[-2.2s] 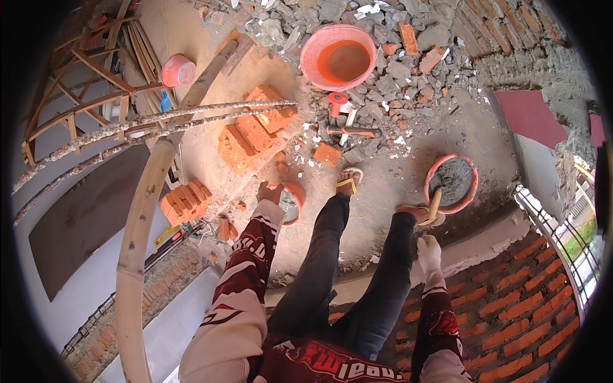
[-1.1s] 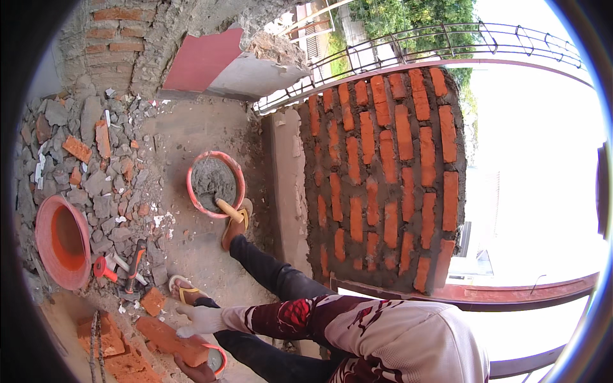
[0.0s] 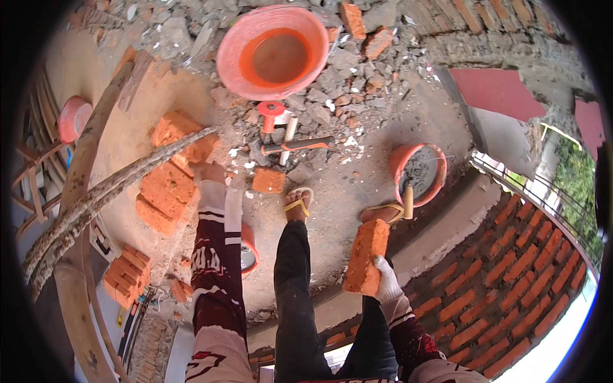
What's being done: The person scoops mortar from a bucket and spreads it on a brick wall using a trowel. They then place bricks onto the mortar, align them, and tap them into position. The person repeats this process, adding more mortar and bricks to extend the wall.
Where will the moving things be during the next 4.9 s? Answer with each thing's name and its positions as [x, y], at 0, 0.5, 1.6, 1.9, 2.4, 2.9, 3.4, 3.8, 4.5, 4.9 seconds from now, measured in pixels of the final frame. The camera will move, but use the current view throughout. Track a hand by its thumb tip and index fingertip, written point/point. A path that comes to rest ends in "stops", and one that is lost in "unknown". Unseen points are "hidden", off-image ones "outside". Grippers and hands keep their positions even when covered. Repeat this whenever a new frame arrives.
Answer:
orange clay brick: [367, 257] [375, 274] hidden [575, 302] [575, 298] [576, 287] stops
orange clay brick: [189, 141] [188, 160] [228, 280] [251, 279] [263, 249] [272, 242] [286, 254] [289, 237] [315, 193] [303, 198]
left hand: [208, 161]/[180, 167] [220, 141]/[193, 140] [292, 275]/[236, 268] [284, 293]/[229, 295] [285, 275]/[228, 281] [298, 265]/[239, 272] [310, 263]/[251, 270] [320, 251]/[256, 257] [360, 208]/[288, 212] [361, 218]/[285, 223]
right hand: [377, 258]/[364, 248] [367, 270]/[368, 253] unknown

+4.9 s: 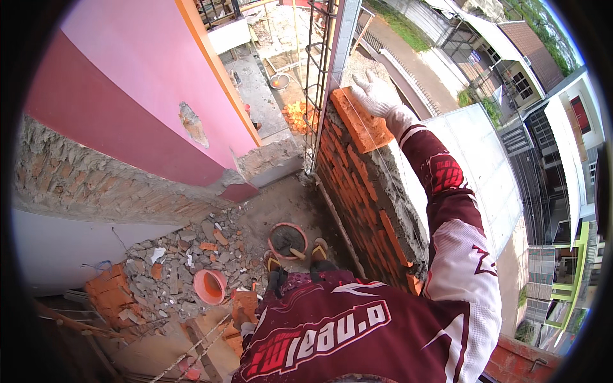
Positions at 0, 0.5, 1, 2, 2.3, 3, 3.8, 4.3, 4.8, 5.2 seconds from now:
orange clay brick: [244, 307] [251, 315] [243, 285] [281, 228] [380, 223] [406, 191] [397, 189] [394, 186] [395, 190] [397, 190]
left hand: [236, 303]/[234, 317] [239, 306]/[237, 320] [234, 291]/[233, 300] [253, 248]/[258, 232] [325, 220]/[351, 206] [228, 281]/[230, 286] [235, 266]/[235, 267] [242, 270]/[242, 271] [234, 277]/[233, 278] [236, 270]/[234, 271]
right hand: [350, 94]/[351, 79] [341, 97]/[350, 76] [340, 88]/[354, 70] [340, 211]/[343, 190] [401, 232]/[378, 184] [399, 201]/[416, 168] [395, 189]/[407, 165] [393, 186]/[401, 161] [389, 207]/[404, 166] [383, 189]/[390, 158]

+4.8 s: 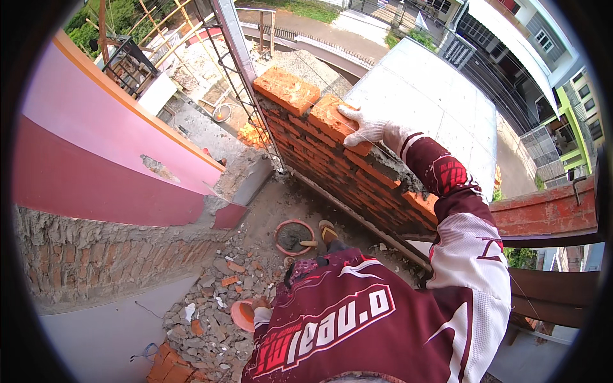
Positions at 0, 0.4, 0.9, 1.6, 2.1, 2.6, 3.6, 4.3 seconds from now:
wooden-handled steel trowel: [303, 243] [303, 243] [303, 243] [303, 243] [302, 241] [301, 239] [276, 122] [320, 152]
left hand: [263, 291]/[263, 293] [260, 283]/[259, 285] [274, 300]/[275, 301] [286, 290]/[287, 290] [340, 297]/[321, 301] [349, 313]/[324, 318] [299, 319]/[296, 322] [280, 306]/[281, 308]
right hand: [348, 144]/[343, 106] [334, 132]/[327, 106] [268, 89]/[261, 76] [245, 57]/[252, 55] [281, 240]/[283, 236] [309, 243]/[309, 239] [273, 131]/[279, 126] [332, 173]/[340, 161]

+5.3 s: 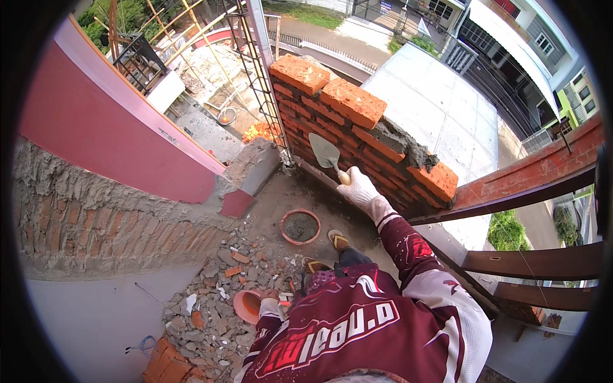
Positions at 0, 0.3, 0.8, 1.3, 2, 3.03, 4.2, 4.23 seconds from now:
wooden-handled steel trowel: [331, 160] [284, 121] [307, 109] [297, 117] [289, 118] [313, 146] [297, 204] [300, 210]
left hand: [275, 291]/[276, 295] [278, 307]/[282, 311] [290, 314]/[293, 319] [290, 313]/[290, 313] [296, 320]/[297, 321] [315, 304]/[314, 304] [347, 305]/[339, 306] [352, 305]/[341, 307]
right hand: [339, 184]/[348, 178] [290, 140]/[295, 132] [301, 137]/[310, 122] [295, 136]/[303, 123] [291, 135]/[298, 119] [316, 162]/[317, 147] [300, 205]/[297, 201] [307, 212]/[305, 207]

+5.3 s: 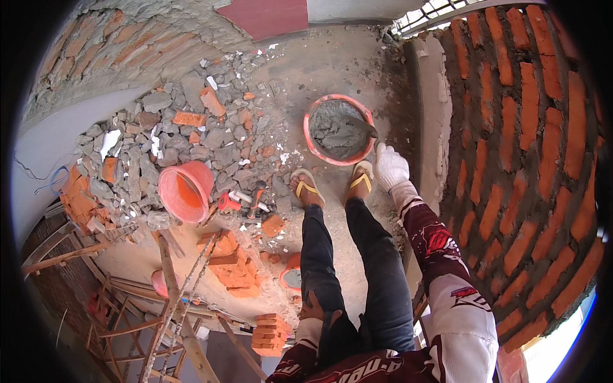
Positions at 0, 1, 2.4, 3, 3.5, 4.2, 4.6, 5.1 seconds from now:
wooden-handled steel trowel: [369, 133] [373, 177] [422, 210] [349, 149] [337, 151] [338, 149] [349, 152] [501, 286]
left hand: [341, 313]/[308, 292] [312, 283]/[282, 259] [269, 266]/[266, 261] [301, 324]/[298, 322] [297, 321]/[296, 319] [289, 317]/[285, 314] [279, 308]/[273, 303] [246, 236]/[245, 234]
right hand: [377, 159]/[381, 151] [377, 202]/[380, 198] [418, 243]/[423, 232] [360, 158]/[362, 154] [345, 160]/[347, 161] [339, 155]/[344, 157] [358, 169]/[361, 171] [489, 321]/[478, 306]

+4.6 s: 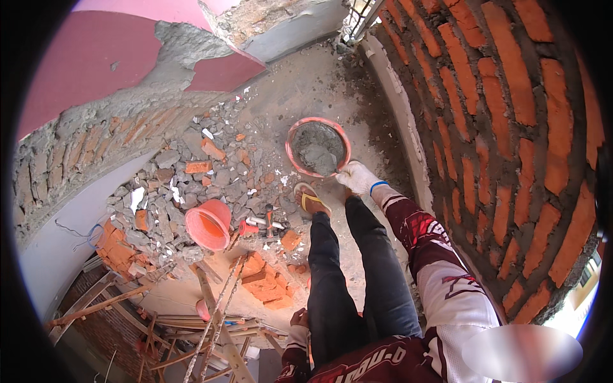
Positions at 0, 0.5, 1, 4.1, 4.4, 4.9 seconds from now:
wooden-handled steel trowel: [326, 167] [450, 259] [531, 331] [533, 326] [551, 307] hidden
left hand: [305, 311]/[301, 308] [256, 253]/[256, 252] [249, 213]/[246, 216] unknown
right hand: [336, 178]/[341, 179] [455, 295]/[449, 280] [510, 348]/[510, 348] [537, 336]/[541, 327] [545, 317]/[551, 308] [565, 326]/[566, 319]

